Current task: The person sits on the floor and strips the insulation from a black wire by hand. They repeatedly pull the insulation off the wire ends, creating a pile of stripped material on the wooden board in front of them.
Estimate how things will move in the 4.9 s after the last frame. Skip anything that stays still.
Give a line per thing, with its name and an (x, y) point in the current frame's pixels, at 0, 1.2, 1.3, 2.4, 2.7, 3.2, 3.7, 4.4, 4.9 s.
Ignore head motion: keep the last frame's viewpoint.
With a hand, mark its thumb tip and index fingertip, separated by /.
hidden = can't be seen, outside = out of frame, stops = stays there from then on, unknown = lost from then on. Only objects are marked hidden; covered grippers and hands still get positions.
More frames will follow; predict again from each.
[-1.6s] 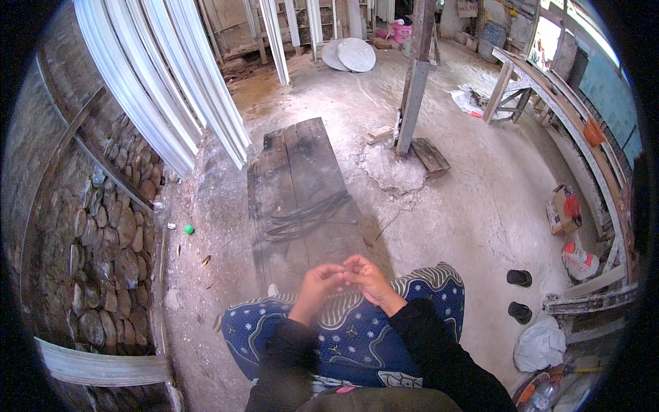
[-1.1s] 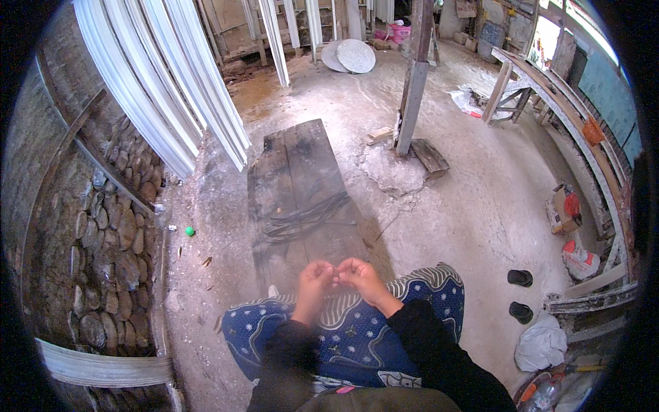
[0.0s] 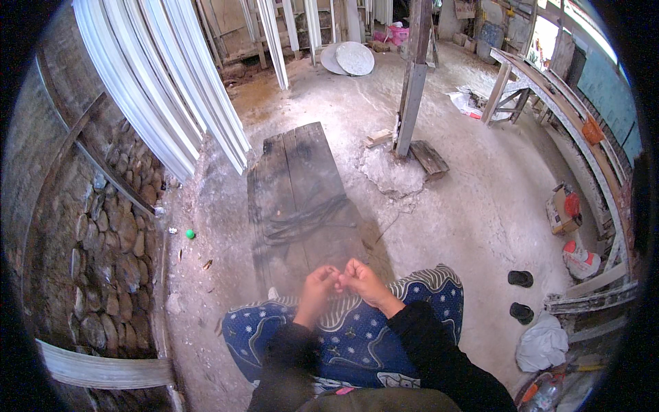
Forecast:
thin black wire strip: (341, 275) (342, 267) (341, 267) (333, 278) (335, 281) (363, 275) (330, 277) (360, 278) (334, 271)
left hand: (337, 272)/(338, 274) (329, 270)/(324, 261) (325, 269)/(320, 261) (317, 265)/(315, 263) (324, 267)/(323, 264) (353, 291)/(352, 290) (319, 264)/(318, 264) (351, 293)/(349, 291) (322, 265)/(320, 266)
right hand: (341, 278)/(350, 275) (357, 261)/(355, 257) (361, 258)/(355, 253) (352, 283)/(347, 281) (352, 295)/(348, 291) (365, 261)/(366, 257) (354, 276)/(347, 278) (358, 265)/(359, 259) (356, 274)/(350, 273)

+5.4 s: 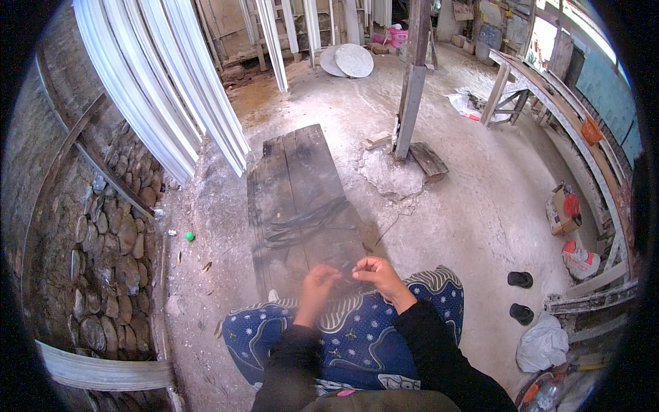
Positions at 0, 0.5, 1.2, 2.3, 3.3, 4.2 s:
thin black wire strip: (347, 274) (348, 266) (338, 281) (332, 279) (361, 280) (336, 274)
left hand: (339, 277)/(337, 276) (337, 274)/(334, 279) (332, 271)/(329, 273) (321, 265)/(318, 268) (363, 303)/(356, 304) (325, 269)/(325, 268)
right hand: (355, 276)/(356, 272) (362, 262)/(360, 257) (347, 296)/(344, 290) (350, 290)/(344, 287) (357, 261)/(355, 256) (356, 283)/(353, 279)

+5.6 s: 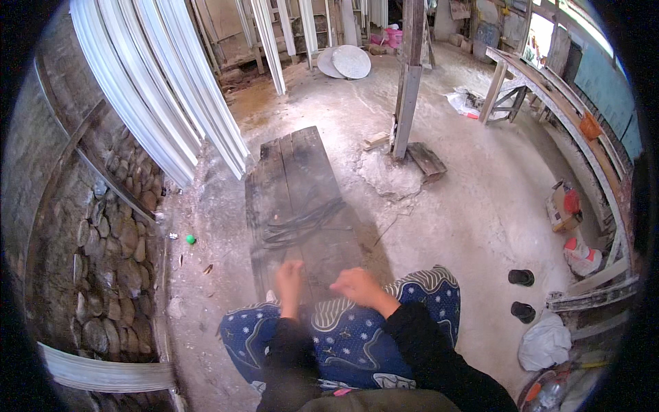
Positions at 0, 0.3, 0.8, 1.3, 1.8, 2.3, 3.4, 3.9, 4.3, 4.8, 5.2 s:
thin black wire strip: (317, 281) (320, 277) (339, 283) (342, 282) (329, 263) (321, 286) (337, 275) (328, 276) (333, 277) (344, 283) (343, 282)
long black wire strip: hidden hidden hidden (292, 225) (272, 246) (302, 251) (333, 268) (326, 270) (331, 270) (341, 268) (339, 273)
left hand: (300, 262)/(301, 264) (302, 261)/(300, 263) (284, 253)/(273, 251) (265, 238)/(263, 239) (245, 237)/(247, 230) (286, 229)/(287, 222) (326, 262)/(321, 263) (324, 266)/(320, 269) (330, 275)/(327, 275) (334, 274)/(337, 277) (335, 274)/(338, 273)
right hand: (334, 287)/(339, 287) (332, 285)/(337, 288) (341, 285)/(344, 284) (342, 285)/(344, 283) (333, 265)/(332, 252) (323, 286)/(321, 276) (343, 273)/(327, 280) (331, 280)/(327, 286) (335, 277)/(334, 275) (344, 272)/(343, 271) (343, 274)/(345, 265)

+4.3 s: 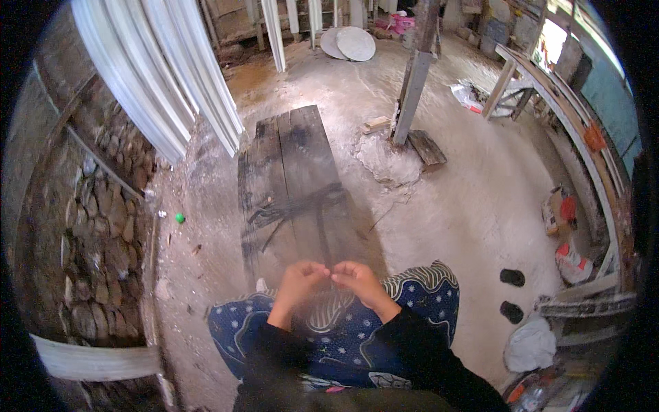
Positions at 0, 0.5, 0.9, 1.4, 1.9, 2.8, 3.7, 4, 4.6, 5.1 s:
thin black wire strip: (331, 274) (341, 281) (341, 279) (340, 280) (350, 278) (336, 282) (337, 328) (337, 331) (339, 337) (365, 318)
long black wire strip: (328, 266) (339, 265) (338, 270) (335, 268) (339, 264) (332, 275) (332, 321) (331, 326) (334, 332) (143, 373)
left hand: (327, 271)/(324, 271) (332, 271)/(335, 273) (332, 270)/(335, 269) (334, 268)/(334, 273) (334, 265)/(333, 271) (331, 281)/(327, 285) (330, 328)/(321, 327) (333, 333)/(330, 330) (335, 340)/(334, 334) (139, 373)/(147, 371)
right hand: (333, 274)/(331, 271) (342, 269)/(341, 267) (342, 271)/(344, 262) (341, 274)/(344, 265) (344, 266)/(348, 254) (339, 288)/(337, 274) (342, 329)/(342, 327) (341, 334)/(343, 333) (344, 339)/(349, 334) (366, 327)/(373, 323)

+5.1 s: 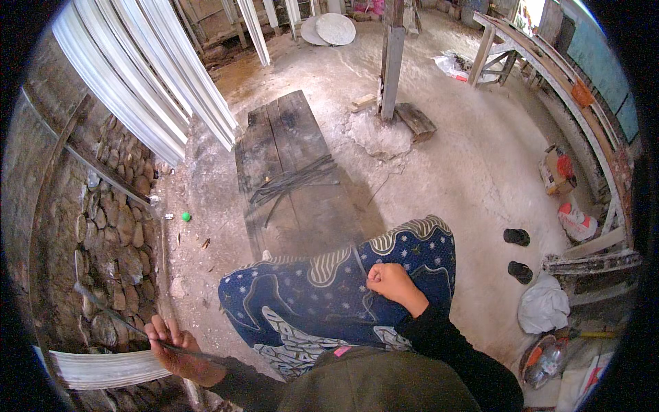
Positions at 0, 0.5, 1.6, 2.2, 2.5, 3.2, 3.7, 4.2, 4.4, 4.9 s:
thin black wire strip: (366, 276) (335, 275) (340, 289) (350, 286) (366, 278) (388, 281) (378, 279) (344, 296) stops
long black wire strip: (157, 339) (328, 273) (334, 284) (293, 300) (193, 333) (135, 350) (309, 295) (338, 295) stops
left hand: (152, 338)/(160, 336) (329, 280)/(325, 277) (334, 293)/(331, 294) (295, 304)/(301, 293) (166, 335)/(164, 319) (128, 353)/(126, 345) (316, 304)/(308, 293) (338, 301)/(331, 301) stops
right hand: (367, 284)/(374, 280) (343, 279)/(341, 277) (340, 292)/(345, 289) (351, 290)/(357, 285) (368, 285)/(374, 282) (387, 275)/(392, 272) (375, 270)/(379, 268) (346, 301)/(348, 298) (348, 299)/(351, 295) (343, 297)/(351, 290)

